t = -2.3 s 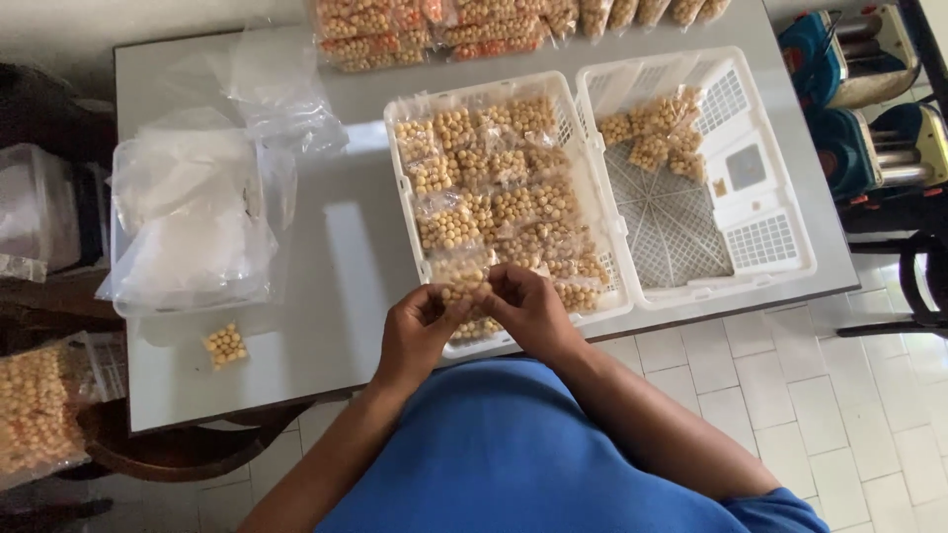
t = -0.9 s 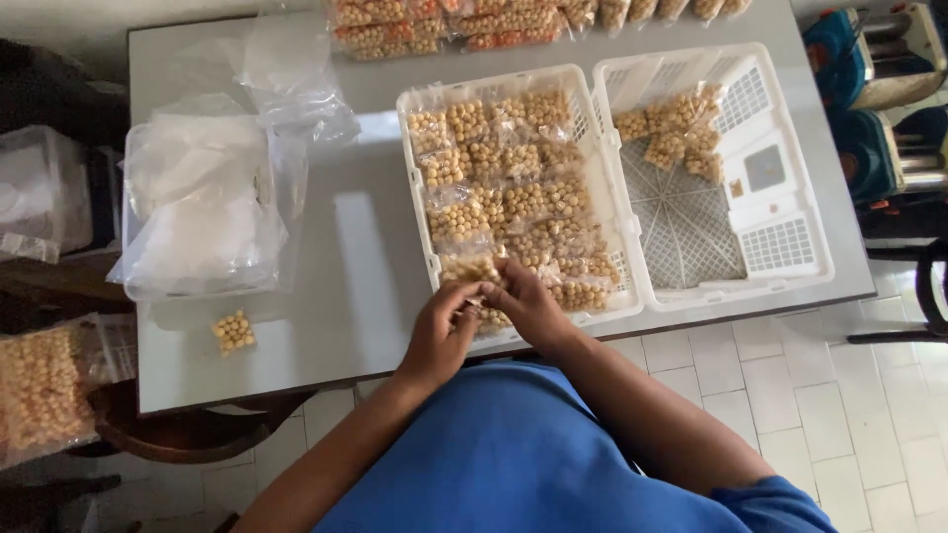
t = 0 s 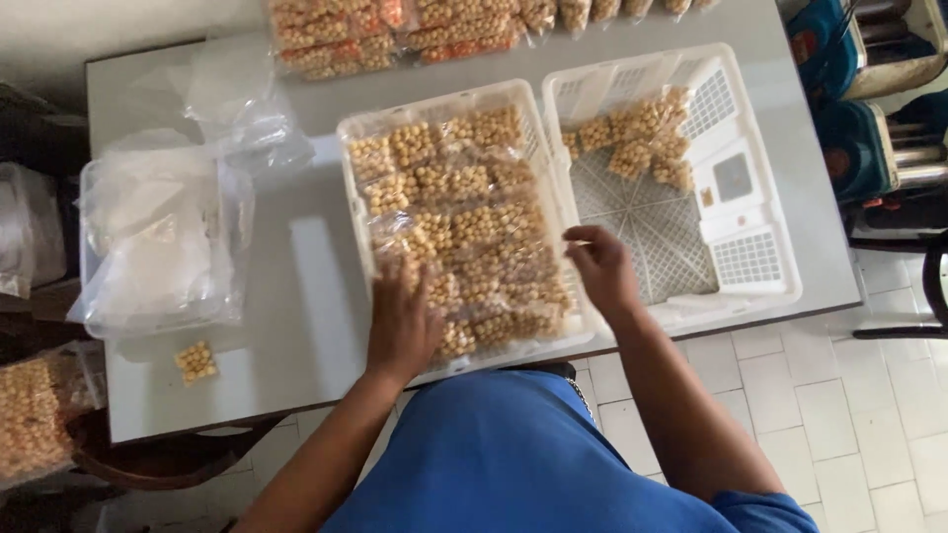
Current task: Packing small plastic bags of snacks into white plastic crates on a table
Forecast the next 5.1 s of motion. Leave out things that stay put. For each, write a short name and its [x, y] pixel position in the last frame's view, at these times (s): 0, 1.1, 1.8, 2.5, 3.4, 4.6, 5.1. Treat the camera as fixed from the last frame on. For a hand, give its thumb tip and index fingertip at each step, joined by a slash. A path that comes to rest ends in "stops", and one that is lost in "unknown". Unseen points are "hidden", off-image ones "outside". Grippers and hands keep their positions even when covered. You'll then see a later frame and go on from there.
small clear bag of round snacks: [397, 249] [395, 280] stops
small clear bag of round snacks: [592, 136] [592, 136] [567, 131] [592, 147] [407, 303] [414, 337] [414, 337]
small clear bag of round snacks: [628, 124] [628, 124] [594, 124] [618, 143] [512, 284] [457, 322] [457, 324]
left hand: [438, 306]/[429, 260] [461, 307]/[425, 279] [464, 304]/[429, 278] [465, 313]/[431, 282] [414, 319]/[395, 298] [449, 327]/[418, 296] [492, 367]/[479, 323]
right hand: [571, 248]/[566, 231] [596, 140]/[600, 116] [565, 149]/[569, 115] [598, 161]/[600, 157] [513, 290]/[510, 282] [481, 329]/[481, 307] [585, 243]/[569, 231]

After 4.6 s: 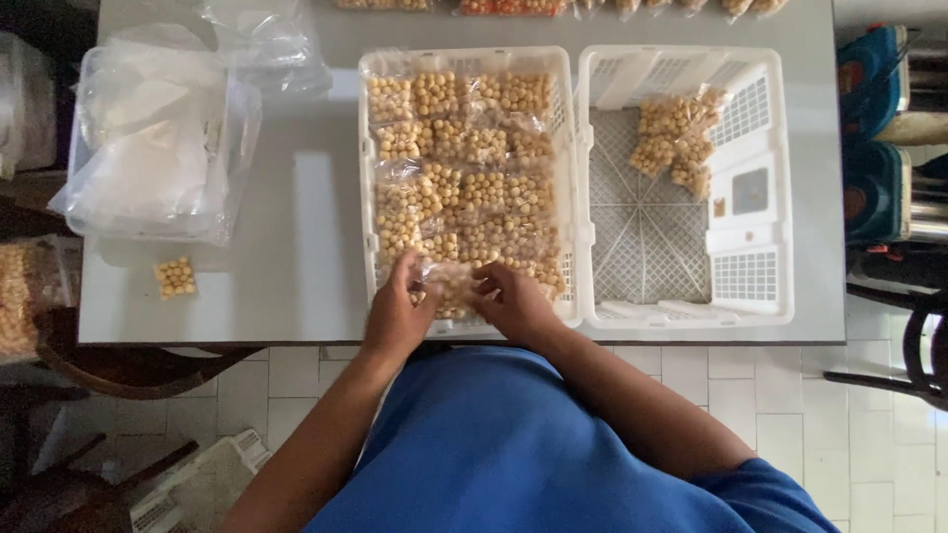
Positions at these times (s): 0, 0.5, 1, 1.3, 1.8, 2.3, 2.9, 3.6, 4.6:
small clear bag of round snacks: [650, 154] [650, 154] [649, 154] [650, 158] [641, 191] [519, 241] [492, 282] [511, 283] [511, 283]
small clear bag of round snacks: hidden hidden hidden hidden [657, 153] [657, 153] [657, 153] [654, 156] [564, 214]
left hand: [441, 287]/[415, 251] [476, 336]/[471, 290] [465, 339]/[462, 300] [464, 331]/[458, 295] [484, 299]/[485, 269] [526, 255]/[514, 259] [514, 330]/[508, 317] [507, 330]/[503, 302] [528, 245]/[549, 250]
right hand: [472, 296]/[476, 275] [592, 229]/[578, 215] [640, 184]/[641, 171] [641, 177]/[639, 158] [641, 188]/[654, 174] [519, 250]/[531, 230] [600, 230]/[599, 217] [629, 189]/[628, 178] [605, 248]/[590, 220]

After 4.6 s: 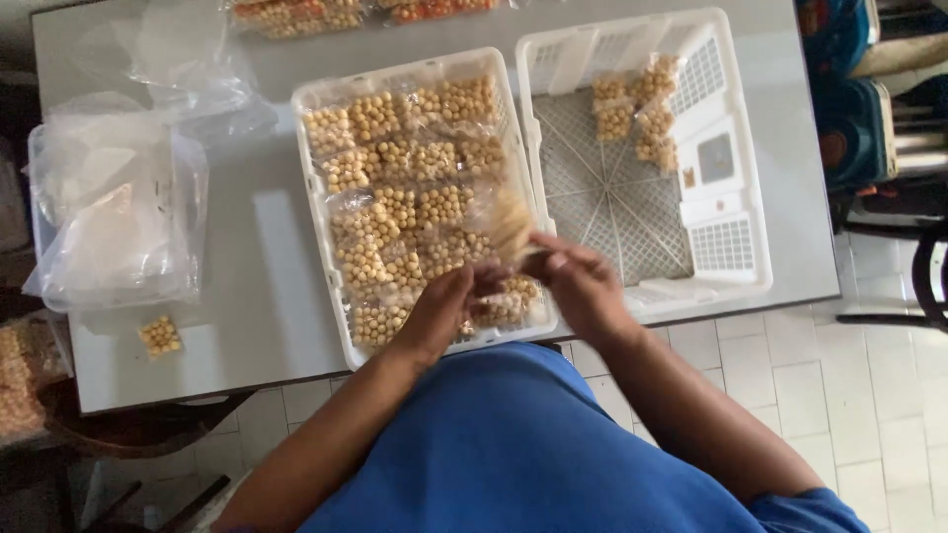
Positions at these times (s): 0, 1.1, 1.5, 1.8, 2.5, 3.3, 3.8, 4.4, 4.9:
small clear bag of round snacks: [505, 225] [506, 300] [504, 305] stops
small clear bag of round snacks: [656, 152] [656, 152] [654, 149] [635, 173] [494, 257] [502, 256] stops
small clear bag of round snacks: [653, 121] [653, 121] [653, 121] [653, 121] [653, 121] [653, 121] [648, 131] [482, 236] [407, 263]
left hand: [469, 265]/[497, 262] [505, 318]/[508, 318] [499, 320]/[512, 312] [465, 295]/[475, 273] [482, 284]/[479, 276] [507, 305]/[513, 283] [441, 283]/[443, 262] [491, 270]/[481, 263] [416, 277]/[398, 240]
right hand: [547, 257]/[531, 227] [589, 234]/[590, 217] [640, 192]/[652, 164] [640, 182]/[642, 186] [503, 278]/[516, 234] [606, 205]/[612, 185] [628, 154]/[647, 129] [499, 246]/[497, 204] [577, 186]/[575, 168]

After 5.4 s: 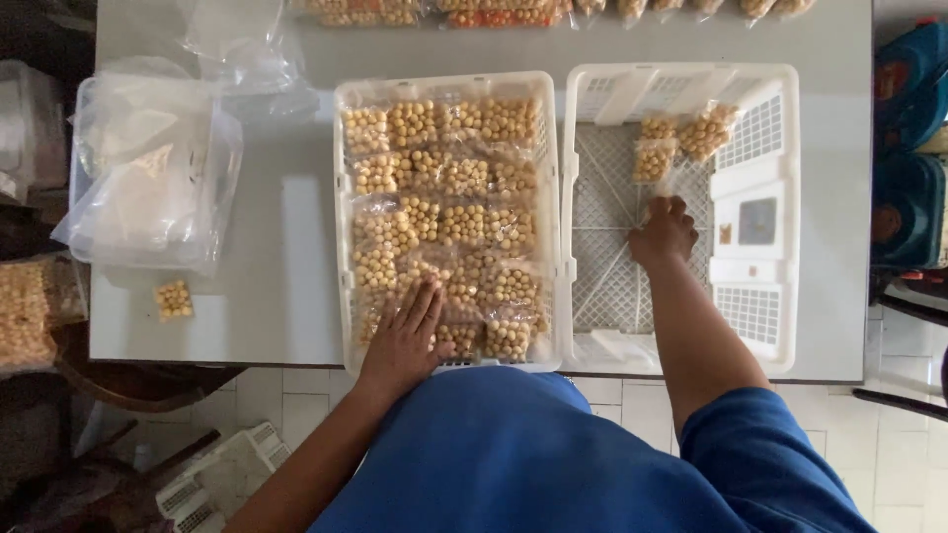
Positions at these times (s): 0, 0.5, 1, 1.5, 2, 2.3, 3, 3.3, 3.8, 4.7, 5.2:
small clear bag of round snacks: [656, 212] [623, 230] [487, 287] [467, 283] [472, 279] [468, 276] [468, 276] [468, 276] [468, 276] [468, 276] hidden
small clear bag of round snacks: [653, 161] [653, 161] [653, 161] [653, 161] [651, 169] [642, 208] [509, 286] stops
small clear bag of round snacks: hidden hidden hidden hidden hidden hidden hidden hidden [697, 139] [633, 179] [624, 204]
left hand: [458, 342]/[443, 291] [474, 333]/[473, 290] [480, 319]/[487, 278] [493, 323]/[499, 287] [468, 303]/[480, 285] [471, 324]/[478, 291] [512, 320]/[502, 317] [511, 307]/[503, 294] [511, 309]/[514, 284] [508, 317]/[513, 282] [503, 318]/[511, 279]
right hand: [632, 232]/[653, 202] [636, 224]/[637, 219] [526, 293]/[527, 276] [626, 212]/[631, 202] [637, 186]/[637, 175] [637, 217]/[648, 223] [528, 306]/[550, 272] [522, 301]/[538, 283] [605, 227]/[613, 208] [625, 188]/[633, 186] [634, 202]/[639, 202]

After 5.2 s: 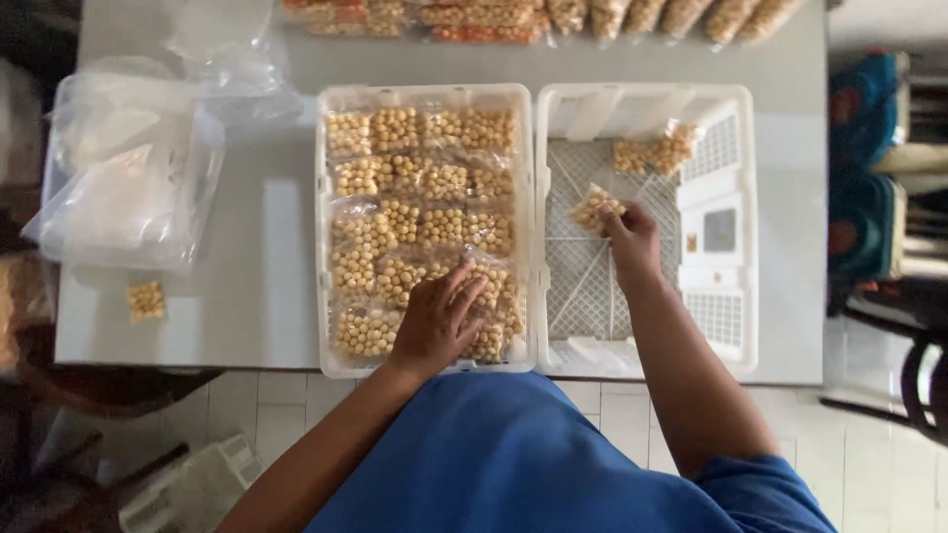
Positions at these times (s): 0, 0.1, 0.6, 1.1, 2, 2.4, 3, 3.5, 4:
small clear bag of round snacks: [595, 209] [584, 225] [385, 288] [337, 318] [278, 333] [342, 260] [376, 239] [409, 224] [409, 224]
left hand: [479, 316]/[487, 277] [481, 317]/[486, 277] [388, 309]/[382, 295] [341, 346]/[336, 335] [277, 341]/[280, 333] [281, 327]/[278, 290] [425, 289]/[406, 230] [447, 280]/[447, 237] [441, 282]/[443, 239]
right hand: [605, 207]/[610, 208] [594, 225]/[597, 225] [408, 299]/[430, 279] [331, 318]/[357, 347] [288, 352]/[313, 332] [348, 275]/[372, 247] [535, 278]/[537, 270] [673, 192]/[673, 199] [676, 150]/[675, 170]

